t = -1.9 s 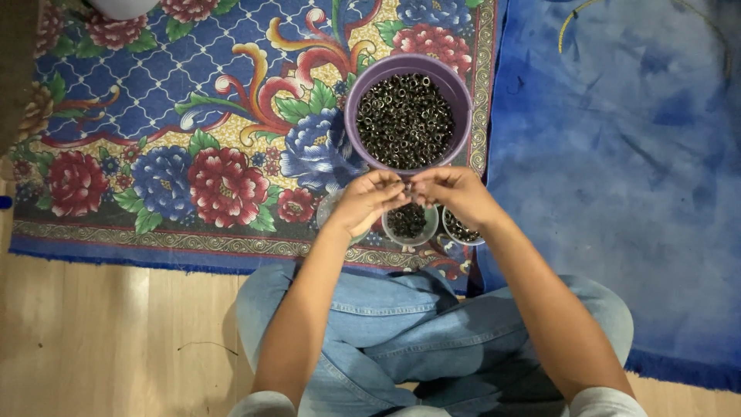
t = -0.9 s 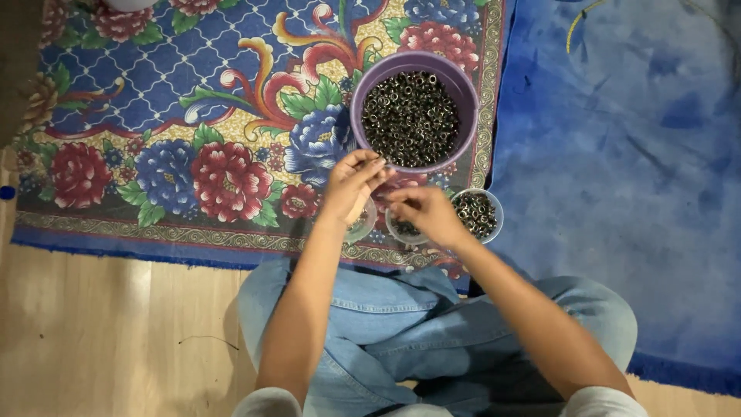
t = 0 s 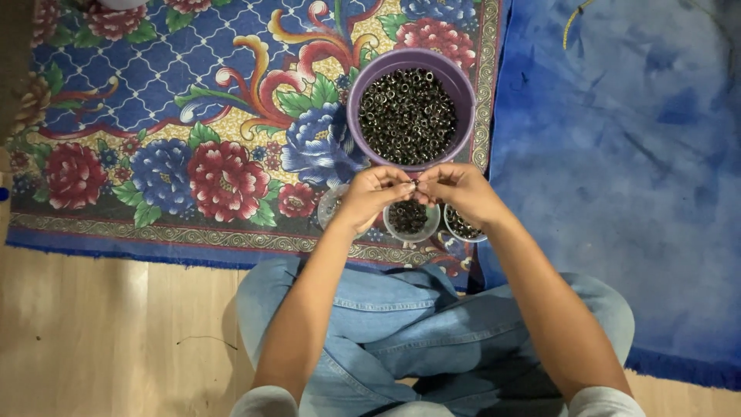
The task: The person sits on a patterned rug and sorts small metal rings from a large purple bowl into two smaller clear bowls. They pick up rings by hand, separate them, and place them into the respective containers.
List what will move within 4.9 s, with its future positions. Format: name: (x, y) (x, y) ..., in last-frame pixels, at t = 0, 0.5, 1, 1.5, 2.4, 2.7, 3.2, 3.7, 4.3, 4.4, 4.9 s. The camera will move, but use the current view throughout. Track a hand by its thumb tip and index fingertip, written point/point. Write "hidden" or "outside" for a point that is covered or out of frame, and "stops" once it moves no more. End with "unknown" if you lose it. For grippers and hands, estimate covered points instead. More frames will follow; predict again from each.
small metal ring: (415, 183) (482, 193) hidden hidden hidden hidden hidden hidden hidden hidden hidden
small metal ring: hidden hidden hidden hidden hidden (406, 139) (409, 166) (418, 180) (415, 181) (416, 181) (423, 198)
left hand: (409, 187)/(407, 176) (415, 198)/(414, 185) (417, 209)/(420, 203) (393, 190)/(396, 182) (389, 189)/(391, 182) (390, 189)/(391, 183) (400, 182)/(408, 161) (412, 188)/(411, 178) (414, 185)/(410, 183) (412, 185)/(408, 182) (412, 204)/(411, 196)
right hand: (420, 189)/(416, 182) (485, 197)/(484, 200) (488, 192)/(481, 187) (429, 163)/(425, 161) (411, 143)/(407, 142) (408, 141)/(404, 141) (416, 171)/(410, 165) (433, 183)/(425, 172) (425, 188)/(421, 179) (426, 188)/(422, 178) (430, 202)/(427, 193)

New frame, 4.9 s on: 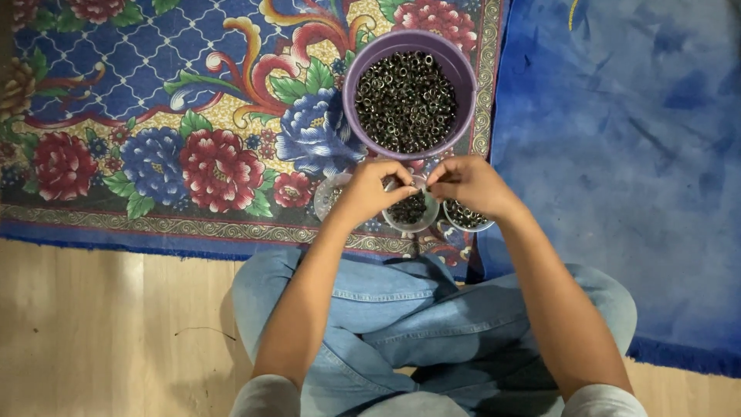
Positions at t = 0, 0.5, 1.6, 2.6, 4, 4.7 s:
small metal ring: hidden hidden hidden (405, 122) (412, 167) (427, 184)
left hand: (412, 194)/(411, 186) (414, 194)/(412, 187) (406, 181)/(404, 178) (401, 176)/(399, 174) (399, 164)/(402, 155) (400, 169)/(403, 160)
right hand: (430, 192)/(427, 182) (419, 190)/(416, 180) (434, 139)/(434, 132) (405, 124)/(402, 118) (420, 174)/(420, 165) (433, 189)/(424, 177)

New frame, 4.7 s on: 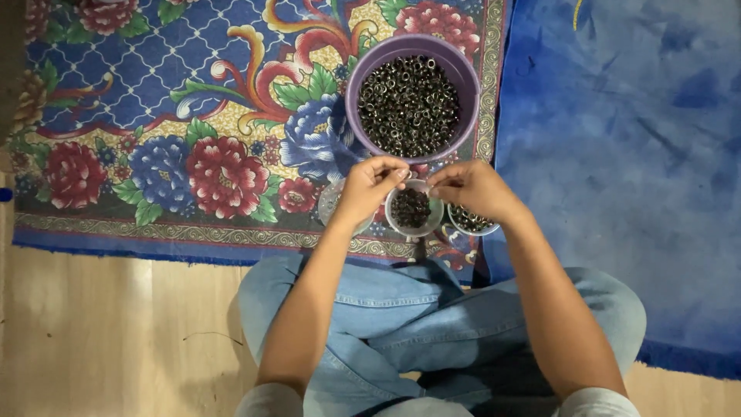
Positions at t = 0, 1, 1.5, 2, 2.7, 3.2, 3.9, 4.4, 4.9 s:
small metal ring: (430, 189) (426, 190) (427, 176) (423, 184) (448, 193) (417, 187) (425, 194) (453, 188) hidden
left hand: (403, 174)/(406, 165) (403, 174)/(405, 165) (412, 186)/(416, 177) (410, 185)/(413, 175) (417, 191)/(419, 182) (418, 189)/(417, 179) (410, 182)/(408, 173) (410, 182)/(412, 176) (401, 167)/(400, 163)
right hand: (436, 194)/(426, 182) (431, 185)/(421, 183) (429, 186)/(425, 170) (432, 187)/(424, 186) (451, 197)/(451, 181) (422, 201)/(416, 188) (428, 207)/(423, 192) (454, 189)/(451, 184) (474, 194)/(482, 188)

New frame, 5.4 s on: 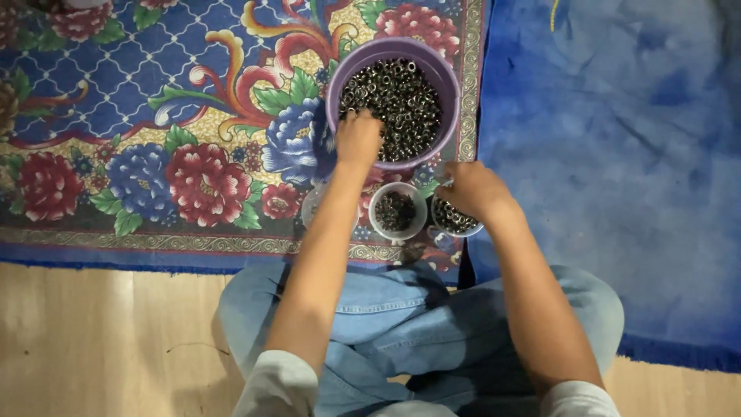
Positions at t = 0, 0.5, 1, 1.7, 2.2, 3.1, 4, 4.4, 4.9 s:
small metal ring: hidden hidden (392, 144) (390, 193) (380, 181) (387, 181) (388, 186) (400, 187) (398, 189)
left hand: (379, 142)/(378, 135) (374, 144)/(377, 141) (390, 152)/(395, 141) (390, 201)/(388, 178) (380, 189)/(377, 172) (380, 184)/(378, 169) (385, 192)/(379, 184) (370, 176)/(370, 165) (395, 193)/(396, 185)
right hand: (441, 191)/(446, 181) (442, 189)/(444, 176) (423, 176)/(421, 164) (394, 196)/(392, 194) (398, 200)/(405, 197) (392, 209)/(389, 194) (389, 196)/(383, 188) (405, 195)/(401, 185) (398, 199)/(393, 184)

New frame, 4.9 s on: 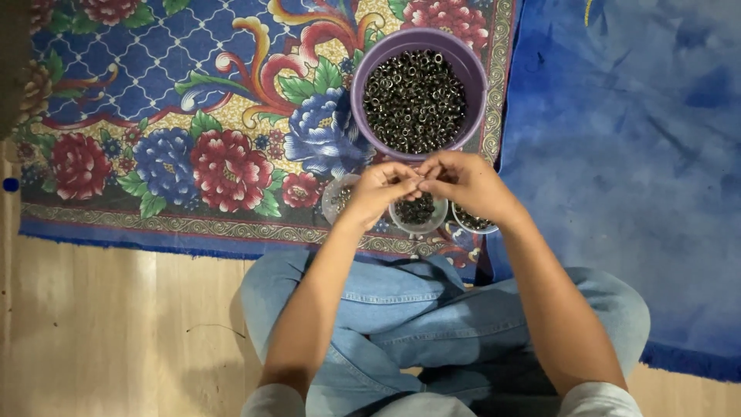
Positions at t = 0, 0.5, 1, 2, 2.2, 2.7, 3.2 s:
small metal ring: hidden hidden hidden hidden (420, 129) (417, 167) (423, 178)
left hand: (416, 184)/(416, 176) (415, 182)/(413, 179) (413, 189)/(410, 181) (408, 189)/(407, 180) (408, 190)/(406, 179) (406, 168)/(413, 169) (419, 183)/(422, 177)
right hand: (420, 189)/(415, 174) (477, 186)/(472, 184) (433, 137)/(432, 132) (423, 127)/(418, 122) (423, 133)/(419, 128) (427, 173)/(421, 163) (422, 182)/(421, 168)

